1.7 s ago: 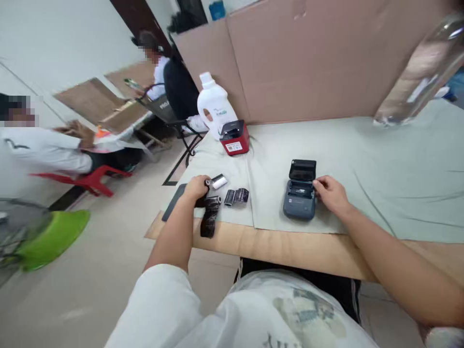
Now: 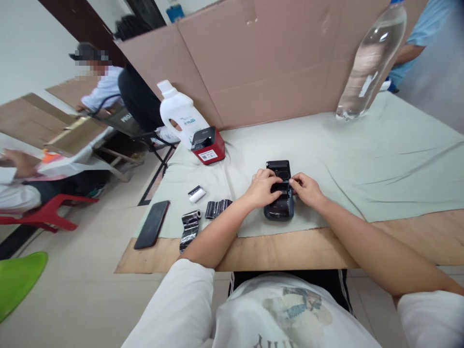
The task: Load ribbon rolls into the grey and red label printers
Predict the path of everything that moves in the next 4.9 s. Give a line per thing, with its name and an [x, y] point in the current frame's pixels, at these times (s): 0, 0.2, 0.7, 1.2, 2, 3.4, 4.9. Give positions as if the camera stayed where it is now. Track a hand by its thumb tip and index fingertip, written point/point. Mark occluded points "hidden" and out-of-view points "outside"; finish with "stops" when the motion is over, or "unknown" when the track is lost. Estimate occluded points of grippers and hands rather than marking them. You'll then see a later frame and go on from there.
grey label printer: [279, 200] [279, 200] [279, 200] [279, 199] [275, 191] [358, 129] [358, 129]
red label printer: [208, 146] [208, 146] [208, 146] [208, 146] [208, 146] [208, 146] [272, 176]
left hand: [280, 192]/[283, 184] [273, 179]/[273, 171] [267, 178]/[265, 173] [275, 187]/[274, 174] [269, 178]/[271, 177] [265, 174]/[266, 176] [256, 167]/[256, 165]
right hand: [289, 180]/[290, 183] [290, 179]/[291, 183] [290, 177]/[291, 180] [282, 191]/[286, 176] [284, 180]/[283, 176] [366, 146]/[372, 140] [349, 150]/[349, 149]

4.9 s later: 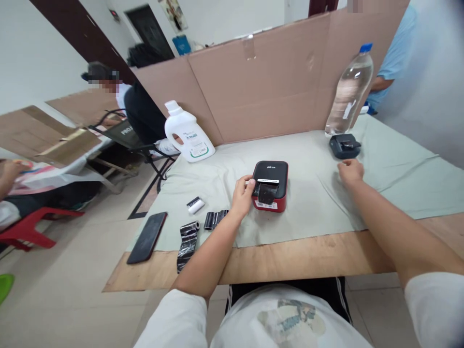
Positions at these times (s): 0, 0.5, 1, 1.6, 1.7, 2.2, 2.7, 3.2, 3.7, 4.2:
black ribbon roll with white core: hidden hidden hidden [271, 184] [271, 184] [275, 182] [273, 180] [191, 190] [176, 233] hidden
left hand: [255, 179]/[254, 176] [247, 183]/[257, 175] [256, 194]/[255, 177] [257, 193]/[253, 173] [256, 193]/[254, 175] [273, 188]/[277, 182] [271, 185]/[277, 175] [197, 199]/[205, 188] [186, 218]/[190, 203] [209, 226]/[215, 205]
right hand: [338, 164]/[338, 162] [285, 200]/[289, 180] [275, 217]/[274, 195] [274, 215]/[273, 201] [275, 214]/[272, 201] [290, 203]/[285, 189] [298, 195]/[293, 183] [291, 199]/[287, 187] stops

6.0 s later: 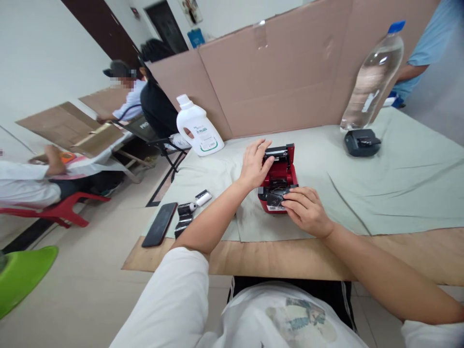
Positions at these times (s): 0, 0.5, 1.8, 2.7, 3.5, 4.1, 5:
grey label printer: [361, 143] [361, 143] [361, 143] [361, 143] [359, 140] [282, 184] [279, 200]
red label printer: [278, 186] [277, 186] [282, 186] [215, 153] stops
left hand: [273, 157]/[271, 147] [269, 195]/[275, 180] unknown
right hand: [287, 207]/[281, 206] [286, 208]/[282, 199] [297, 197]/[291, 182] [285, 209]/[281, 198] [348, 151]/[362, 138] [285, 198]/[287, 178] [286, 200]/[288, 182]

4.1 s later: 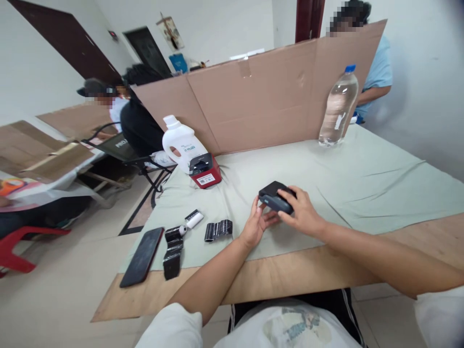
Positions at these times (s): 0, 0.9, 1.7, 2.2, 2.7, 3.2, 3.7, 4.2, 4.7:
grey label printer: [277, 197] [275, 211] [276, 211] [279, 215] [278, 216] [281, 219] stops
black ribbon roll with white core: hidden hidden hidden [278, 208] [278, 208] [280, 210] [279, 210] [226, 220] [190, 243]
left hand: [261, 207]/[260, 196] [268, 214]/[260, 195] [266, 209]/[263, 198] [267, 215]/[267, 201] [264, 210]/[266, 205] [282, 217]/[279, 213] [277, 213]/[278, 205] [227, 227]/[234, 217] [198, 222]/[198, 214]
right hand: [280, 210]/[280, 190] [281, 212]/[281, 194] [285, 212]/[282, 195] [290, 195]/[291, 205] [287, 203]/[289, 208] stops

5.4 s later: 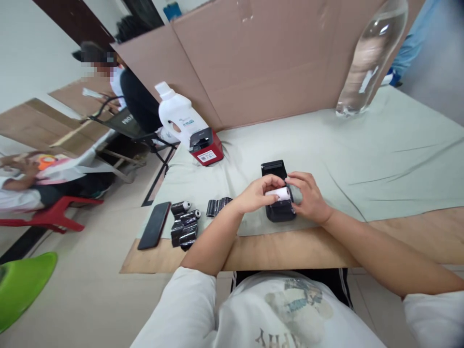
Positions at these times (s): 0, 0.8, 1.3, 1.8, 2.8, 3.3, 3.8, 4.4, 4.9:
grey label printer: [279, 201] [279, 201] [279, 201] [279, 201] [278, 199] [281, 200] [281, 200] [273, 187] [307, 146]
left hand: [282, 200]/[283, 187] [277, 190]/[276, 189] [274, 191]/[275, 189] [275, 190]/[273, 190] [266, 179]/[267, 173] [278, 189]/[273, 186] [281, 192]/[277, 178] [269, 175]/[271, 176] [276, 180]/[271, 180]
right hand: [284, 200]/[283, 182] [289, 200]/[281, 201] [290, 202]/[283, 203] [292, 199]/[285, 200] [283, 209]/[284, 210] [284, 190]/[288, 185] [285, 193]/[285, 177] [284, 189]/[284, 175] [314, 149]/[317, 142]

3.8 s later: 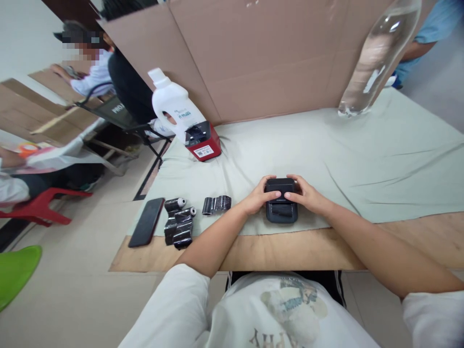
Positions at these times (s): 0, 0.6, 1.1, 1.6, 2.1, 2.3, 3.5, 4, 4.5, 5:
grey label printer: [281, 200] [273, 187] [309, 146] [357, 127] stops
red label printer: [203, 141] [203, 141] [203, 141] [203, 141] [203, 141] [204, 143] [270, 169] [268, 173] [274, 177] [273, 178]
left hand: [282, 193]/[277, 178] [269, 174]/[271, 175] [276, 179]/[270, 179] [280, 184]/[275, 186] [232, 133]/[231, 130] [196, 118]/[196, 124] [289, 174]/[266, 159] [253, 169]/[248, 166] unknown
right hand: [285, 193]/[285, 177] [285, 189]/[284, 175] [315, 149]/[319, 142] [365, 140]/[375, 132] [361, 143]/[372, 136] [360, 143]/[368, 136] [358, 144]/[363, 138] [310, 155]/[309, 152] [278, 198]/[293, 162] [272, 210]/[269, 189]

